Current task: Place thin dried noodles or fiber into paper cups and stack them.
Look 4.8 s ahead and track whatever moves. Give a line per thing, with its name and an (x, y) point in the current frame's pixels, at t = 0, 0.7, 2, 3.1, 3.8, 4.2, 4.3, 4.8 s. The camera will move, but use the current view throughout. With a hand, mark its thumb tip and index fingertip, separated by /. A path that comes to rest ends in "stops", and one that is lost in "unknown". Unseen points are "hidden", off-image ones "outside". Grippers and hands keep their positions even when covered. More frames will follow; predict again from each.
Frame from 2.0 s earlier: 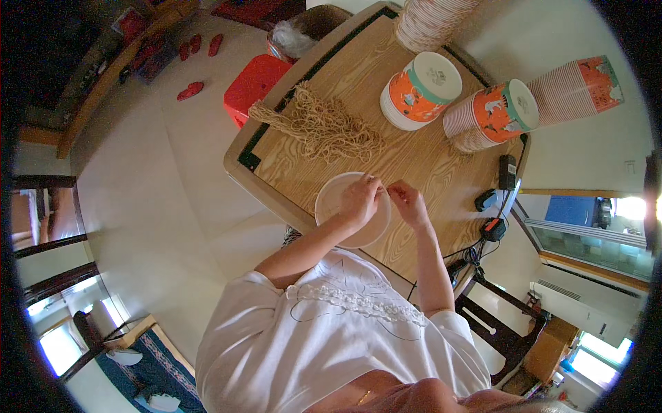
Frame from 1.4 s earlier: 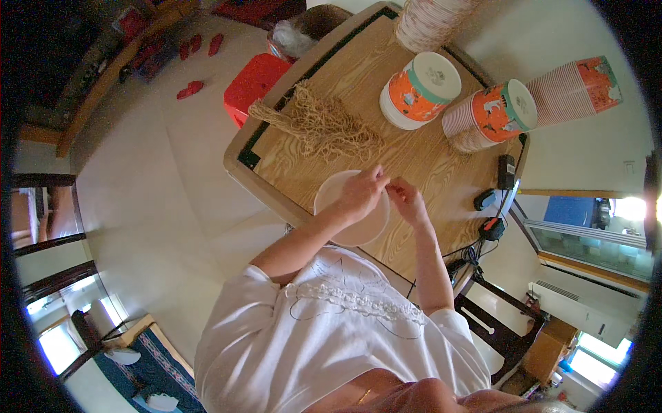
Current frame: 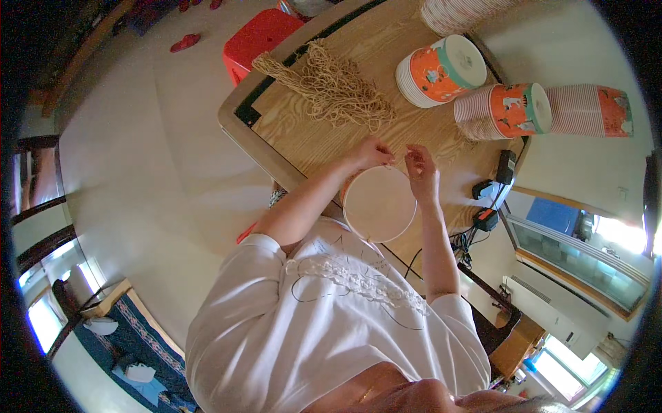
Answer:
piece of tan twine: (394, 162) (382, 168) (381, 160) (395, 157) stops
left hand: (392, 162)/(389, 161) (379, 168)/(380, 164) (378, 163)/(378, 159) (394, 162)/(388, 155) (386, 162)/(382, 157) stops
right hand: (407, 159)/(407, 157) (374, 245)/(377, 236) (379, 239)/(377, 239) (401, 159)/(400, 157) (397, 158)/(395, 162) stops

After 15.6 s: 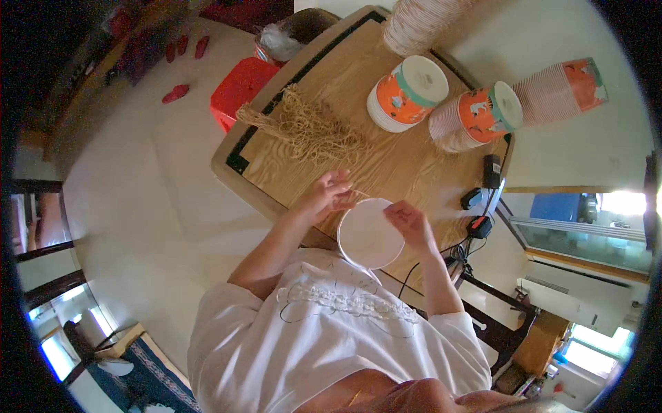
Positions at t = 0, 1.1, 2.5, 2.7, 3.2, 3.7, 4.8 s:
orange printed paper bucket: (371, 233) (375, 235) (376, 212) (389, 212) (436, 200) (460, 182) (454, 136)
left hand: (350, 187)/(350, 176) (333, 214)/(334, 201) (329, 198)/(330, 179) (339, 206)/(343, 181) (383, 208)/(392, 179) (408, 205)/(426, 182) (366, 111)/(362, 111)
right hand: (385, 217)/(384, 211) (410, 223)/(410, 217) (399, 209)/(402, 193) (407, 212)/(407, 187) (441, 203)/(449, 185) (451, 217)/(469, 205) (440, 91)/(444, 88)

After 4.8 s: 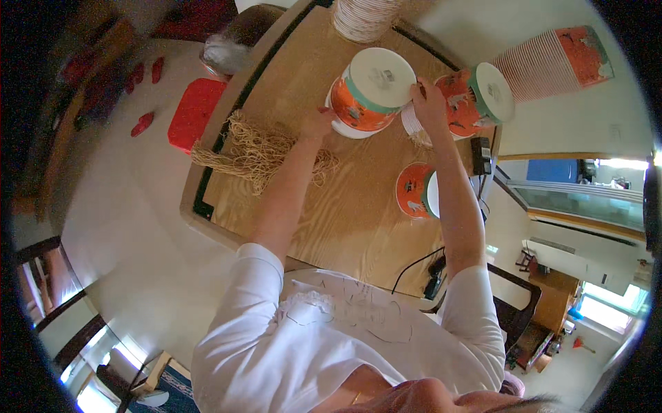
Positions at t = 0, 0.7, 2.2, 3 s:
orange printed paper bucket: (372, 90) (384, 91) (379, 86) (365, 203)
left hand: (335, 115)/(331, 114) (342, 110)/(343, 114) (345, 106)/(347, 110) (326, 158)/(331, 149)
right hand: (416, 88)/(420, 82) (427, 90)/(428, 84) (413, 113)/(411, 116) (418, 164)/(409, 158)

